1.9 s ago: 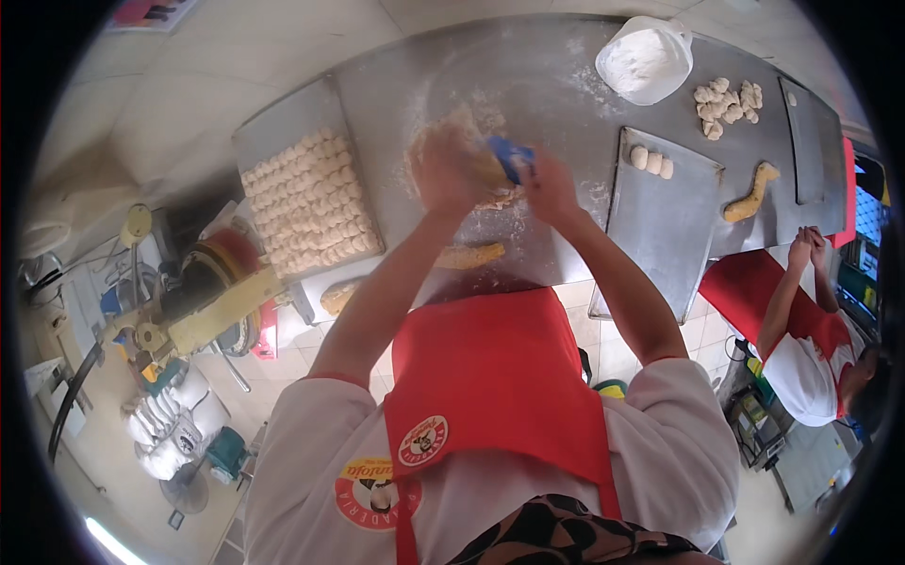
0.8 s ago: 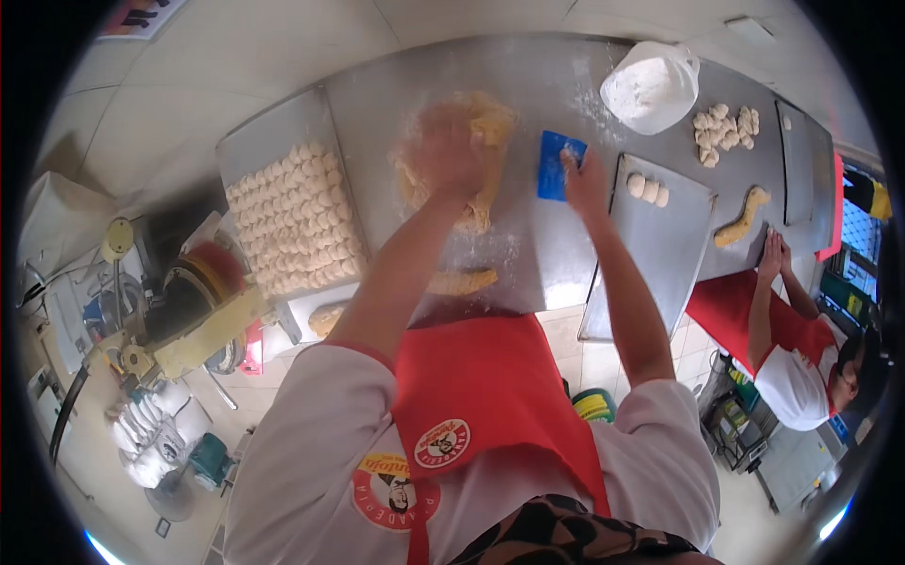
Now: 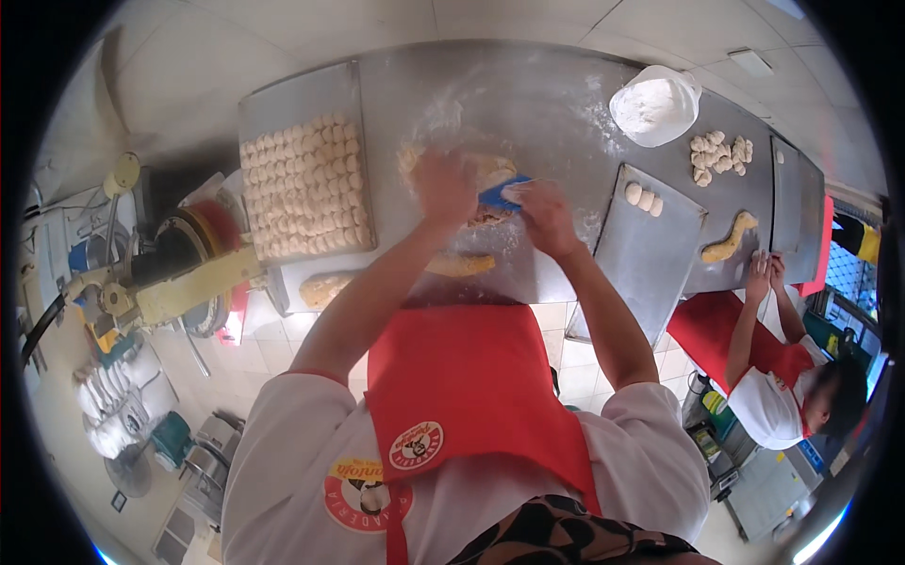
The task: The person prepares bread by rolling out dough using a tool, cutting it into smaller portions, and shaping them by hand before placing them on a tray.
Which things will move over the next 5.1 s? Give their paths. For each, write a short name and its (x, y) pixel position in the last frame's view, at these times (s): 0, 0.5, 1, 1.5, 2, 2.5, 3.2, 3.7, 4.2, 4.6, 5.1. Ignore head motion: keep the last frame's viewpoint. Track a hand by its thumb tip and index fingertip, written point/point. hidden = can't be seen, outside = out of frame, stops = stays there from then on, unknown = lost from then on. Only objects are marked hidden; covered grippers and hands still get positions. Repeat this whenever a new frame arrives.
blue dough scraper: (502, 195) (499, 77) (462, 172) (580, 192) (535, 138) (570, 167) (538, 155) (542, 177) (471, 175) (463, 128) (546, 207)
large lump of yellow dough: (464, 181) (472, 169) (483, 180) (504, 176) (480, 165) (487, 166) (483, 185) (489, 160) (453, 166) (450, 163) (438, 210)
left hand: (474, 166)/(465, 150) (503, 140)/(484, 118) (425, 191)/(427, 185) (510, 142)/(492, 118) (497, 104)/(493, 97) (473, 120)/(452, 100) (479, 175)/(464, 146) (512, 126)/(492, 105) (434, 139)/(412, 123) (417, 135)/(400, 119) (406, 179)/(398, 171)
right hand: (523, 210)/(510, 197) (485, 69)/(494, 54) (471, 182)/(460, 184) (586, 198)/(581, 189) (530, 150)/(538, 146) (570, 162)/(579, 160) (542, 168)/(547, 158) (529, 175)/(536, 172) (491, 191)/(491, 175) (463, 143)/(472, 130) (539, 195)/(549, 191)

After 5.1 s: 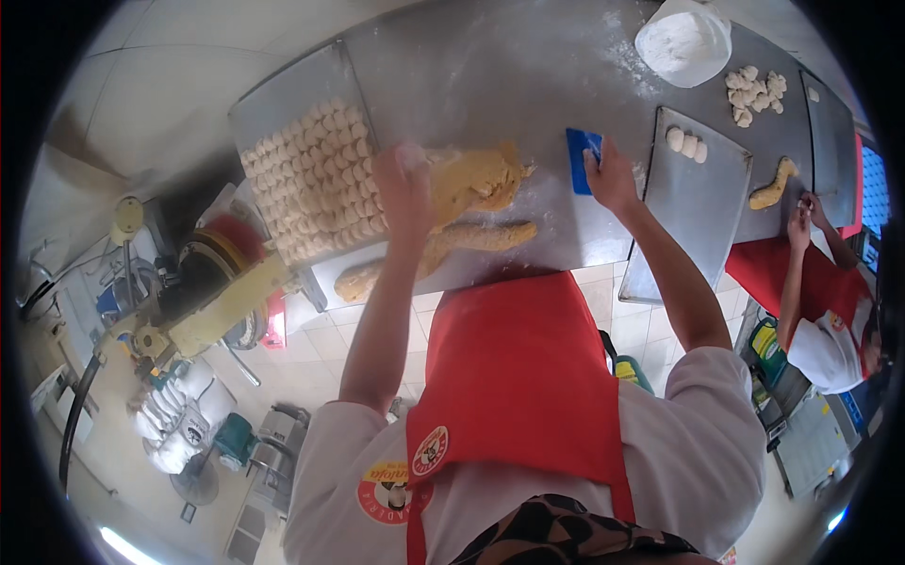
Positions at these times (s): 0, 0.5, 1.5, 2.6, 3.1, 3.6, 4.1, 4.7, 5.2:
blue dough scraper: (584, 161) (515, 48) (602, 174) (602, 174) (602, 174) (604, 168) (598, 108) (603, 108) (623, 140)
large lump of yellow dough: (467, 181) (485, 115) (559, 151) (549, 161) (534, 182) (540, 125) (533, 109) (513, 148) (522, 129)
left hand: (425, 154)/(414, 145) (412, 110)/(429, 84) (557, 186)/(558, 156) (536, 130)/(522, 113) (538, 235)/(536, 198) (580, 103)/(554, 58) (519, 68)/(500, 39) (495, 115)/(480, 99) (546, 62)/(519, 35)
right hand: (575, 148)/(585, 143) (527, 75)/(528, 49) (663, 23)/(682, 18) (652, 34)/(659, 37) (549, 113)/(546, 99) (592, 180)/(630, 159) (596, 119)/(601, 118) (604, 109)/(611, 100) (630, 125)/(638, 126)

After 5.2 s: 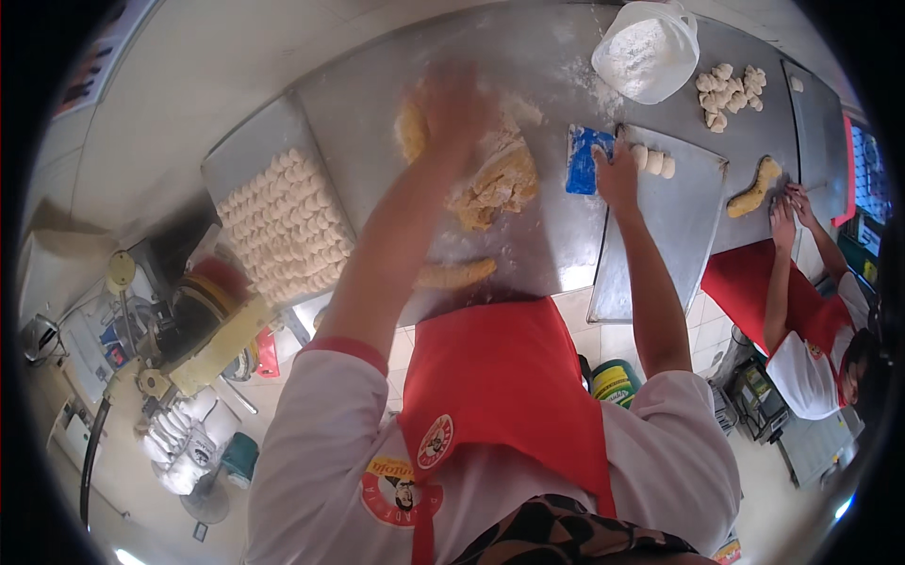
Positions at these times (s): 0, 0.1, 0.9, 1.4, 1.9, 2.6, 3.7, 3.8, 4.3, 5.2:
blue dough scraper: (588, 161) (575, 163) (575, 107) (434, 134) (580, 198) (444, 61) (597, 157) (587, 173) (595, 162) (607, 144)
large lump of yellow dough: (478, 162) (488, 153) (421, 171) (400, 183) (425, 195) (429, 177) (463, 158) (455, 137) (450, 157) (466, 177)
left hand: (498, 89)/(471, 62) (498, 83)/(472, 61) (415, 127)/(375, 106) (340, 131)/(350, 111) (472, 171)/(448, 137) (394, 204)/(367, 198) (515, 134)/(489, 101) (505, 89)/(473, 61) (397, 85)/(388, 81) (471, 158)/(458, 127)
right hand: (593, 146)/(604, 145) (572, 145)/(584, 143) (568, 89)/(588, 88) (439, 145)/(436, 125) (588, 198)/(595, 187) (452, 51)/(448, 29) (600, 167)/(604, 151) (593, 173)/(602, 162) (475, 105)/(475, 86) (608, 126)/(620, 121)

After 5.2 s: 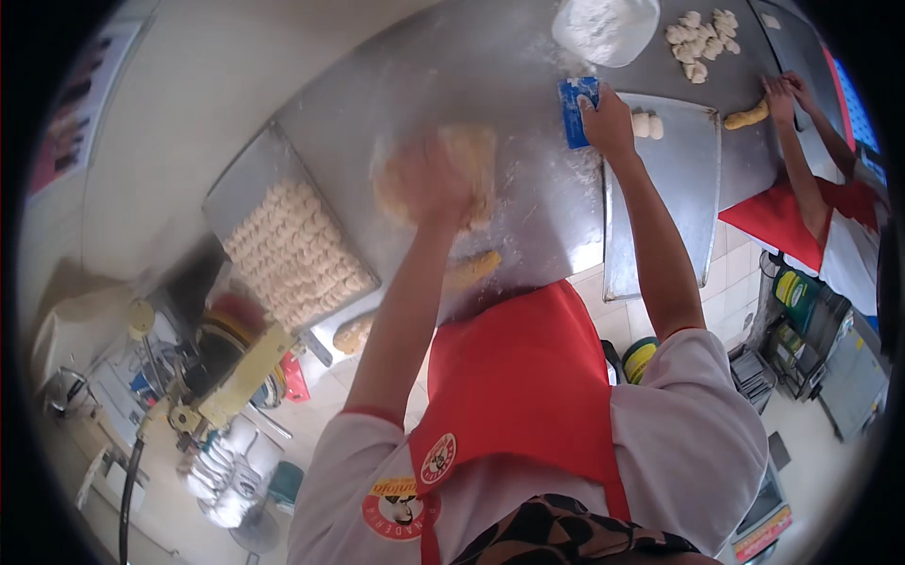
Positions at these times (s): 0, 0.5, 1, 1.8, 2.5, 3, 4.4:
blue dough scraper: (580, 112) (458, 162) (522, 189) (473, 178) (431, 116) (537, 122) (477, 138)
large lump of yellow dough: (445, 175) (428, 202) (445, 189) (408, 166) (401, 115) (447, 154) (423, 131)
left hand: (446, 156)/(427, 129) (400, 150)/(391, 141) (447, 176)/(431, 152) (375, 142)/(362, 137) (358, 86)/(371, 76) (424, 123)/(400, 103) (401, 86)/(364, 92)
right hand: (575, 92)/(587, 85) (469, 157)/(479, 141) (518, 193)/(533, 184) (474, 178)/(476, 168) (426, 129)/(436, 107) (539, 130)/(551, 115) (476, 152)/(480, 142)

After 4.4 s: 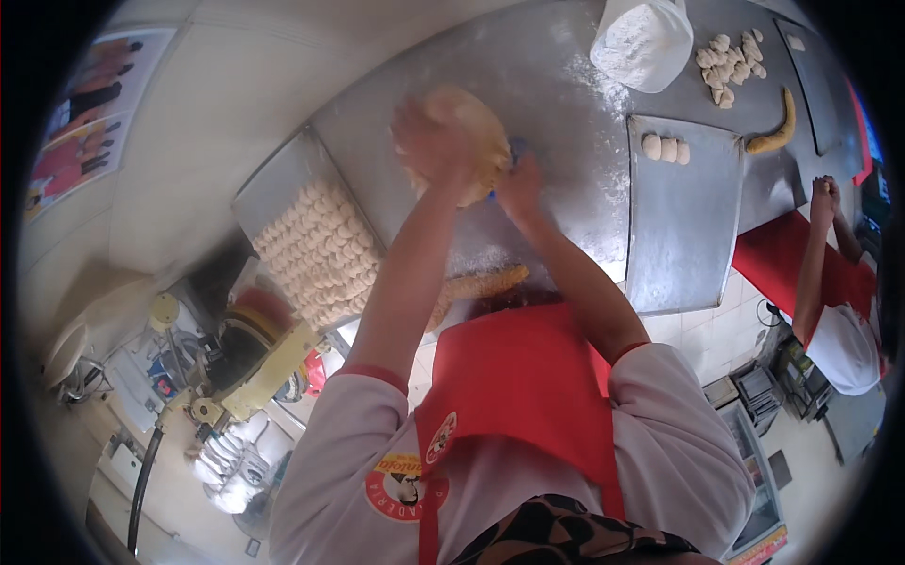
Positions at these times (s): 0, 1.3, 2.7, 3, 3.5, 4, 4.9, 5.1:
blue dough scraper: (515, 153) (465, 97) (525, 143) (555, 144) (563, 146) (570, 148) (509, 134) (509, 134)
large lump of yellow dough: (464, 144) (441, 146) (520, 116) (507, 127) (534, 120) (499, 127) stops
long strip of yellow dough: (458, 288) (458, 288) (458, 288) (458, 288) (458, 288) (446, 282) (434, 299) (463, 276)
left hand: (446, 98)/(406, 100) (387, 175)/(407, 144) (412, 260)/(411, 249) (488, 187)/(464, 154) (538, 145)/(524, 108) (381, 320)/(366, 313) (420, 335)/(397, 315) (454, 312)/(429, 287)
right hand: (513, 167)/(517, 157) (486, 121)/(480, 91) (519, 158)/(513, 140) (557, 154)/(560, 138) (570, 136)/(585, 122) (570, 141)/(576, 132) (451, 301)/(441, 283) (503, 272)/(496, 251)

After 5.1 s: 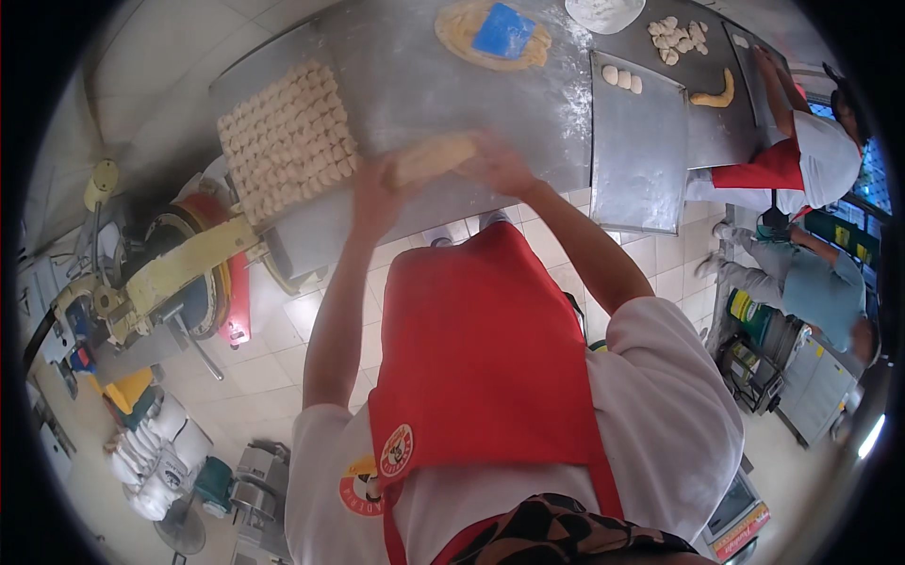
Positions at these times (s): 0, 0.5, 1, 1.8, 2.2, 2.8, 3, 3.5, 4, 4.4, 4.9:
long strip of yellow dough: (431, 160) (445, 131) (432, 116) (458, 103) (452, 107) (452, 107) (435, 114) (433, 115) (464, 97) (456, 113) (467, 113)
white plastic flour container: (605, 8) (605, 8) (605, 8) (626, 3) (602, 5) outside stops
left hand: (420, 186)/(398, 157) (444, 128)/(439, 116) (459, 93)/(441, 77) (473, 70)/(454, 57) (521, 40)/(507, 27) (445, 127)/(433, 114) (447, 126)/(431, 105) (425, 94)/(396, 85) (471, 97)/(458, 76) (462, 86)/(447, 62) (470, 104)/(468, 93)
right hand: (471, 164)/(467, 139) (461, 120)/(452, 112) (533, 86)/(536, 72) (626, 27)/(621, 32) (606, 28)/(602, 31) (598, 6)/(608, 0) (594, 2)/outside (544, 49)/(538, 46) (490, 88)/(487, 83) (460, 143)/(459, 107) (476, 97)/(464, 69)

